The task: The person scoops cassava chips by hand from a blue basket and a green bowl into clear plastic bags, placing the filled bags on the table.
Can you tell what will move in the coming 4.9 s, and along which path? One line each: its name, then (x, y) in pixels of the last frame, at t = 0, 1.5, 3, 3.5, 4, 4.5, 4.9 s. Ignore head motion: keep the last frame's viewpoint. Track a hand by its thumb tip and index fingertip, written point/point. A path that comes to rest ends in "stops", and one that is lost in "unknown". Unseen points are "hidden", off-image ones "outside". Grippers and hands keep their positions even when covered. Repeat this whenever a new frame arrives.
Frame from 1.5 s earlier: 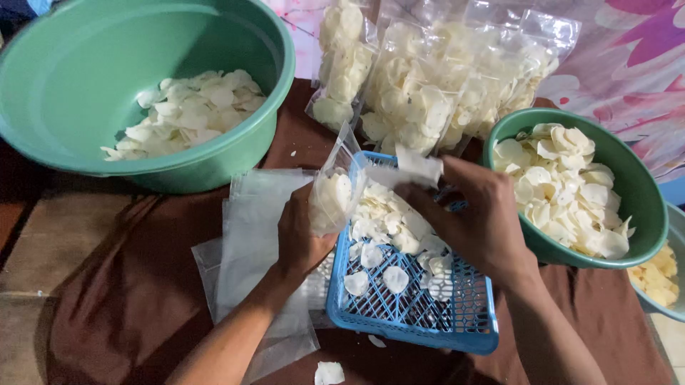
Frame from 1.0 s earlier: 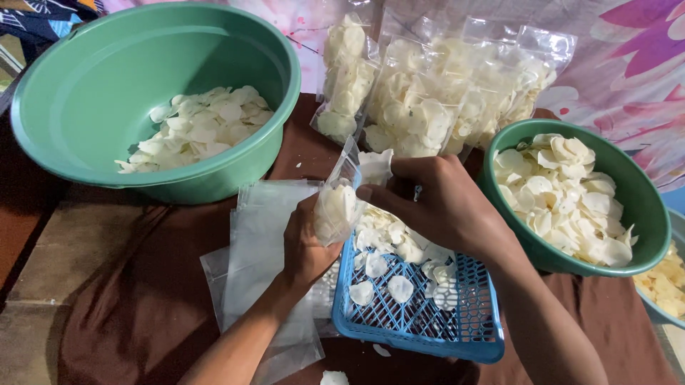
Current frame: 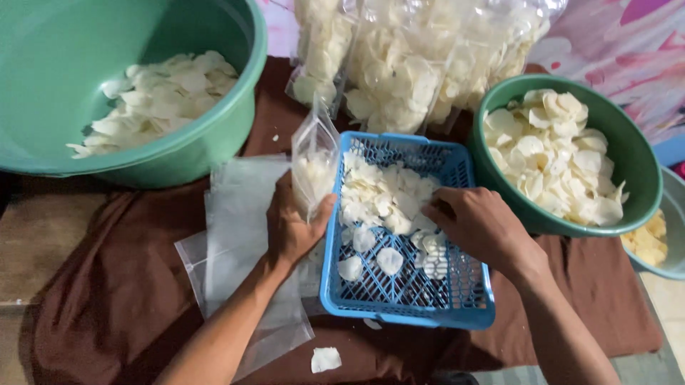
clear plastic bag of chips: (315, 169) (312, 167) (316, 176) (319, 176) (320, 184) stops
handful of cassava chips: hidden hidden (418, 222) (409, 167) (336, 164) (328, 161) (337, 166)
left hand: (339, 197)/(303, 173) (335, 198)/(301, 172) (336, 200)/(303, 173) (333, 202)/(303, 174) (332, 203)/(304, 178) (330, 211)/(305, 175) (330, 208)/(308, 179)
right hand: (434, 212)/(440, 211) (433, 202)/(430, 196) (426, 219)/(432, 225) (416, 172)/(412, 167) (352, 163)/(338, 149) (351, 166)/(348, 146) (358, 156)/(362, 146)

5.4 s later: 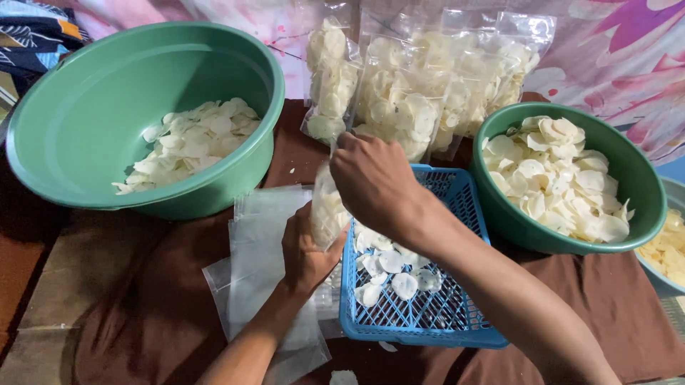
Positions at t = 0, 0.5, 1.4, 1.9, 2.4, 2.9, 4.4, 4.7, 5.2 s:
handful of cassava chips: hidden hidden hidden hidden hidden hidden hidden (397, 191) (358, 217)
right hand: (352, 173)/(352, 176) (371, 163)/(374, 165) (405, 238)/(403, 237) (396, 263)/(398, 252) (385, 252)/(374, 247) (375, 283)/(369, 268) (382, 233)/(372, 233) (392, 193)/(376, 173) (340, 201)/(329, 203)

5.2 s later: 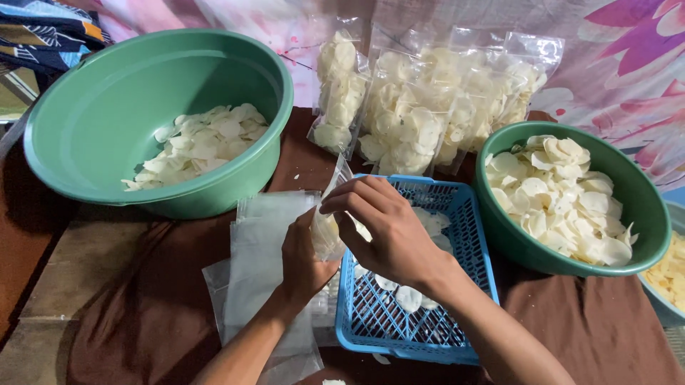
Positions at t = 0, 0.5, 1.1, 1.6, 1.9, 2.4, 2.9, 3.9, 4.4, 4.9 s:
right hand: (337, 208)/(325, 209) (340, 209)/(324, 210) (342, 209)/(329, 207) (351, 201)/(338, 204) (351, 205)/(337, 208) (349, 195)/(341, 199) (360, 188)/(357, 204) (391, 205)/(388, 209) (370, 228)/(366, 216) (389, 208)/(387, 203)

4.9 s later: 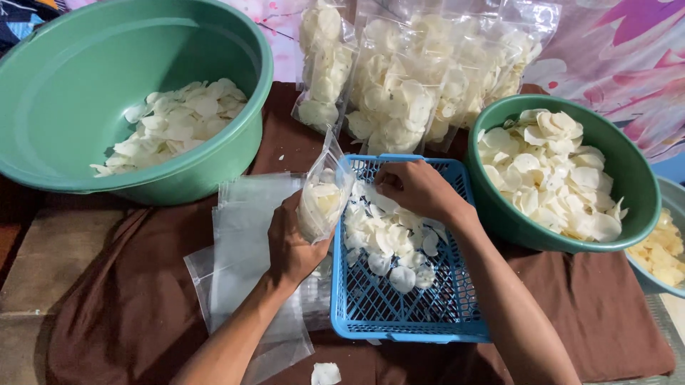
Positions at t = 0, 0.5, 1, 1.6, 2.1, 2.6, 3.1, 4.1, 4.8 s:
handful of cassava chips: hidden hidden hidden hidden hidden (387, 139) (360, 157) hidden hidden
right hand: (382, 189)/(380, 184) (356, 199)/(358, 180) (366, 183)/(362, 179) (360, 208)/(370, 198) (369, 196)/(378, 200) (387, 150)/(398, 167) (346, 165)/(390, 192) (346, 170)/(338, 156) (360, 143)/(358, 135)

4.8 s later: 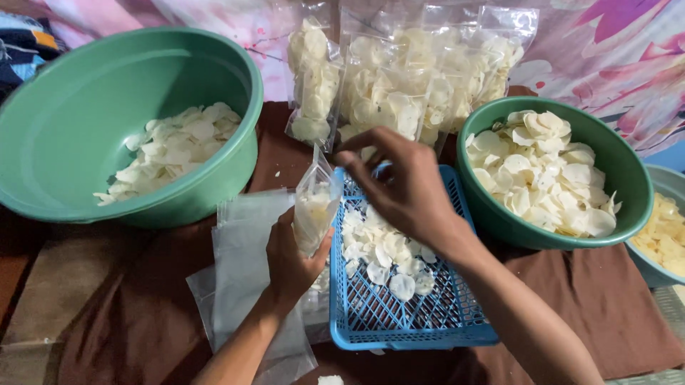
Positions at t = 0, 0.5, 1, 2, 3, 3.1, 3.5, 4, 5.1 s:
right hand: (345, 158)/(343, 151) (396, 216)/(393, 197) (387, 184)/(392, 188) (379, 195)/(380, 195) (356, 187)/(344, 197) (389, 178)/(366, 181) (421, 239)/(422, 221) (418, 197)/(414, 185) (428, 225)/(431, 221)

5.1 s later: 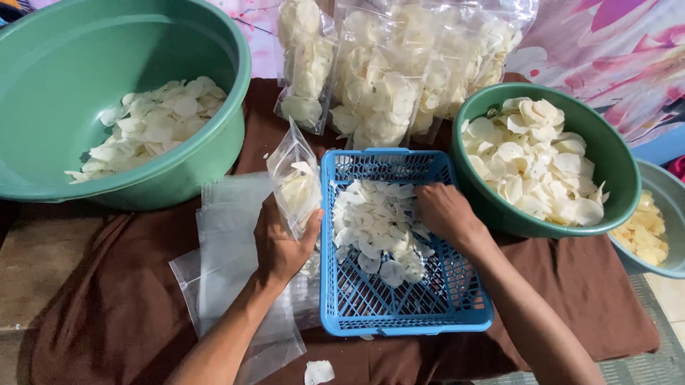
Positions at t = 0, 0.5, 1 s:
clear plastic bag of chips: (295, 182) (297, 183) (314, 192)
right hand: (420, 210)/(422, 206) (416, 218)/(417, 202) (358, 180)/(365, 169)

